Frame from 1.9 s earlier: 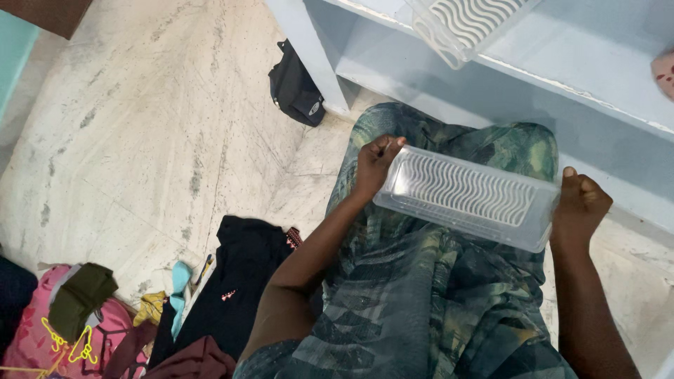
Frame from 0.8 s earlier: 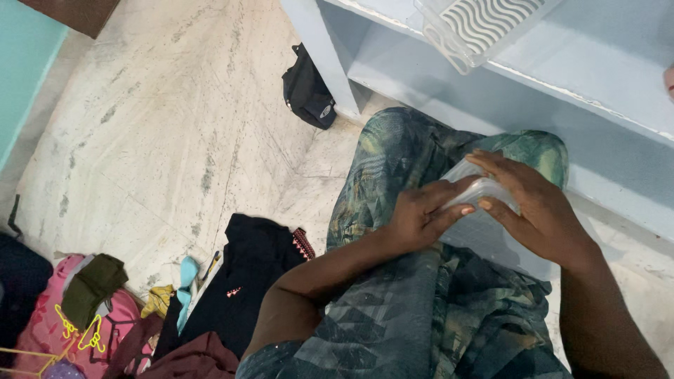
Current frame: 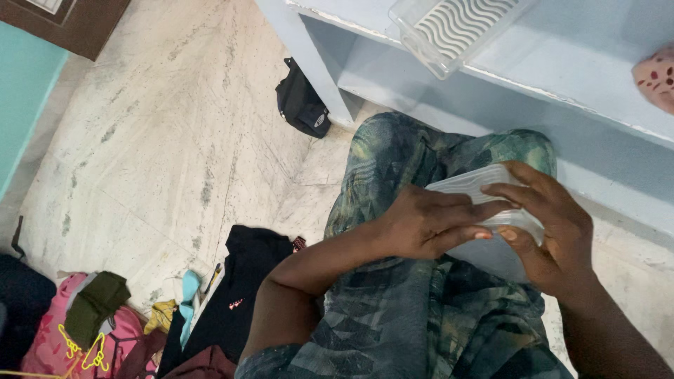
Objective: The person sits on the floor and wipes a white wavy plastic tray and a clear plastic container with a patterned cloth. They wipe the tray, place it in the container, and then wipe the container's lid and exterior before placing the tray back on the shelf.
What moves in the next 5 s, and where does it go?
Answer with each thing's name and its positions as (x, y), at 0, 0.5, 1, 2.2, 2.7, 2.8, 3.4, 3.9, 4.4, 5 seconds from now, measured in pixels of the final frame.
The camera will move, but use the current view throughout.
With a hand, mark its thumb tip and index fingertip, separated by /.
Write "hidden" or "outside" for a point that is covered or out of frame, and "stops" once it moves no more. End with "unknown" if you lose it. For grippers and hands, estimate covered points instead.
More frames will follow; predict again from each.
clear lidded container with white wavy tray inside: (487, 219) (515, 217) (519, 227) (450, 181) (409, 142) (406, 144) (402, 121) (405, 118) (401, 119) (400, 117)
left hand: (478, 236)/(496, 207) (527, 229)/(549, 198) (537, 243)/(546, 222) (370, 127)/(380, 121) (407, 163)/(381, 159) (399, 161)/(386, 151) (368, 150)/(368, 141) (367, 149)/(370, 141) (383, 193)/(388, 172) (385, 188)/(390, 172)
right hand: (500, 225)/(497, 187) (548, 210)/(526, 177) (558, 222)/(532, 198) (530, 209)/(518, 197) (452, 183)/(452, 171) (447, 182)/(447, 170) (400, 197)/(395, 167) (403, 191)/(394, 167) (411, 187)/(401, 169) (410, 186)/(401, 168)

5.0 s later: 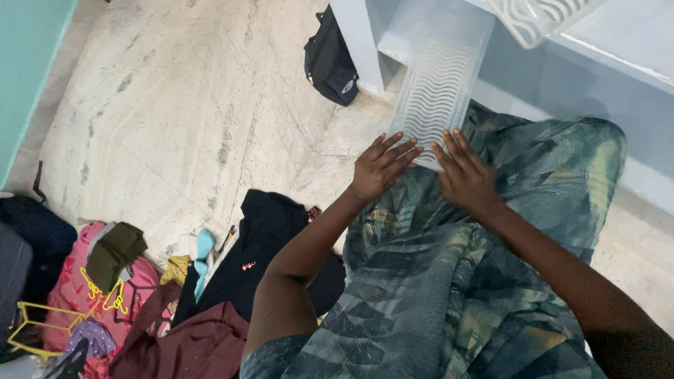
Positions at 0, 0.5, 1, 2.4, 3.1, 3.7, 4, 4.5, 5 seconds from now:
clear lidded container with white wavy tray inside: (440, 86) (441, 83) (438, 79) (420, 94) (416, 92) (404, 100) (412, 122) (415, 130) (416, 111)
left hand: (414, 165)/(422, 148) (415, 159)/(424, 142) (417, 157)/(418, 135) (420, 147)/(411, 143) (415, 145)/(408, 143) (409, 145)/(401, 143) (441, 166)/(435, 163) (437, 179)/(439, 187) (398, 156)/(400, 159)
right hand: (441, 165)/(435, 144) (436, 159)/(441, 139) (436, 157)/(439, 138) (468, 141)/(473, 134) (494, 333)/(471, 301) (481, 258)/(474, 227) (470, 161)/(484, 139) (474, 163)/(493, 143) (450, 187)/(459, 147)

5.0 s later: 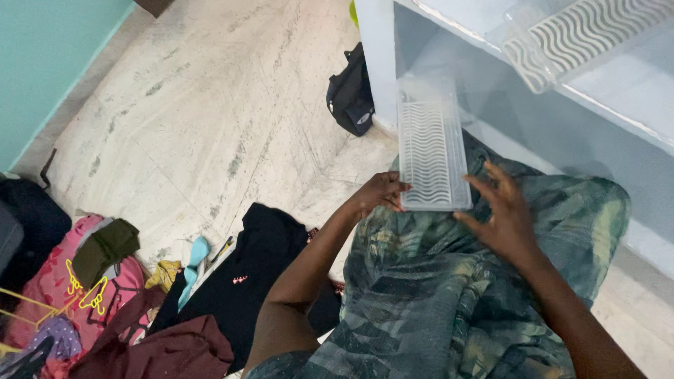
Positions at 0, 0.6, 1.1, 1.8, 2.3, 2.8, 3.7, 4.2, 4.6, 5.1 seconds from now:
clear lidded container with white wavy tray inside: (432, 145) (451, 135) (453, 204) (472, 194) (448, 180) (439, 188) (467, 212) (471, 210) (466, 205) (459, 181)
left hand: (409, 185)/(410, 188) (417, 197)/(422, 162) (441, 192)/(438, 172) (456, 174)/(465, 160) (430, 152)/(434, 144) (425, 160)/(424, 154) (457, 189)/(452, 179) (465, 188)/(459, 175) (460, 183)/(444, 152) (448, 154)/(432, 133)
right hand: (458, 220)/(470, 183) (447, 205)/(448, 183) (502, 203)/(507, 177) (504, 195)/(507, 153) (467, 218)/(493, 150) (455, 229)/(487, 166) (499, 204)/(486, 181) (497, 190)/(482, 172) (486, 191)/(482, 176) (513, 158)/(492, 148)

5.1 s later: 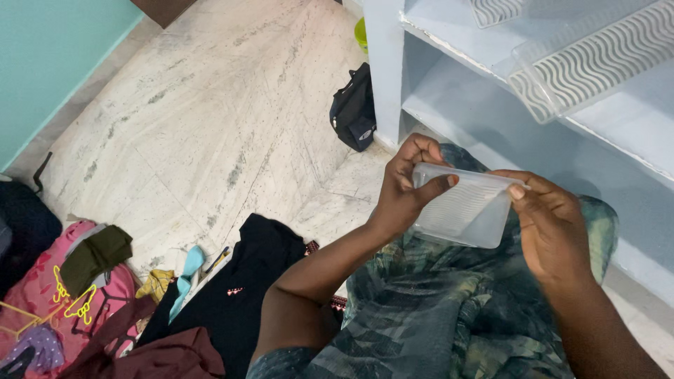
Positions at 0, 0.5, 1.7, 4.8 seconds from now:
clear lidded container with white wavy tray inside: (464, 205) (457, 224) (535, 35) hidden
left hand: (454, 179)/(440, 159) (450, 228)/(446, 162) (416, 197)/(336, 132) unknown
right hand: (515, 186)/(496, 176) (509, 217)/(494, 200) (564, 198)/(615, 197) unknown

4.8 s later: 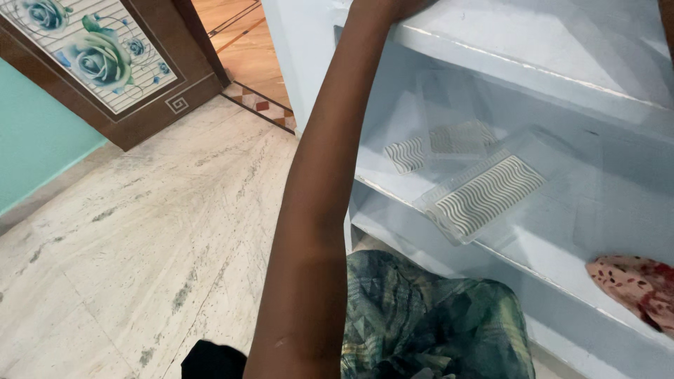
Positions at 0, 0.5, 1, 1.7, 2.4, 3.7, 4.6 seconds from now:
clear open plastic container: (491, 186) (491, 186) (491, 186) (507, 202) (536, 176) (551, 258) (588, 295)
pink and red patterned cloth: (636, 287) (636, 287) (636, 287) (646, 293) (628, 287) (510, 280) (500, 311)

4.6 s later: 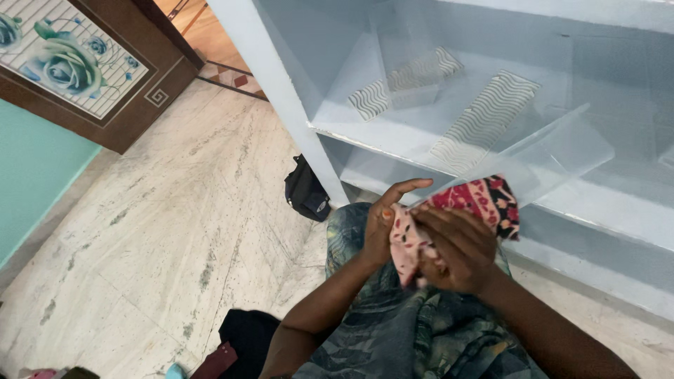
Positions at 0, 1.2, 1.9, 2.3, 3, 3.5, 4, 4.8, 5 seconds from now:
clear open plastic container: (511, 177) (439, 243) (359, 250) (340, 259) (349, 239) (359, 225) (352, 219) stops
pink and red patterned cloth: (453, 219) (512, 236) (387, 242) (393, 246) (379, 244) (364, 218) (364, 241) (361, 249) (365, 261)
left hand: (382, 210)/(422, 183) (412, 250)/(420, 223) (351, 224)/(353, 244) (318, 222)/(319, 244) (311, 189)/(317, 209) (329, 171)/(334, 191) (320, 170)/(326, 185) stops
right hand: (415, 253)/(419, 223) (469, 214)/(475, 194) (400, 217)/(392, 201) (393, 241)/(391, 224) (378, 252)/(387, 223) (362, 238)/(347, 222) (368, 261)/(352, 243) (367, 252)/(354, 235) (373, 270)/(359, 253)

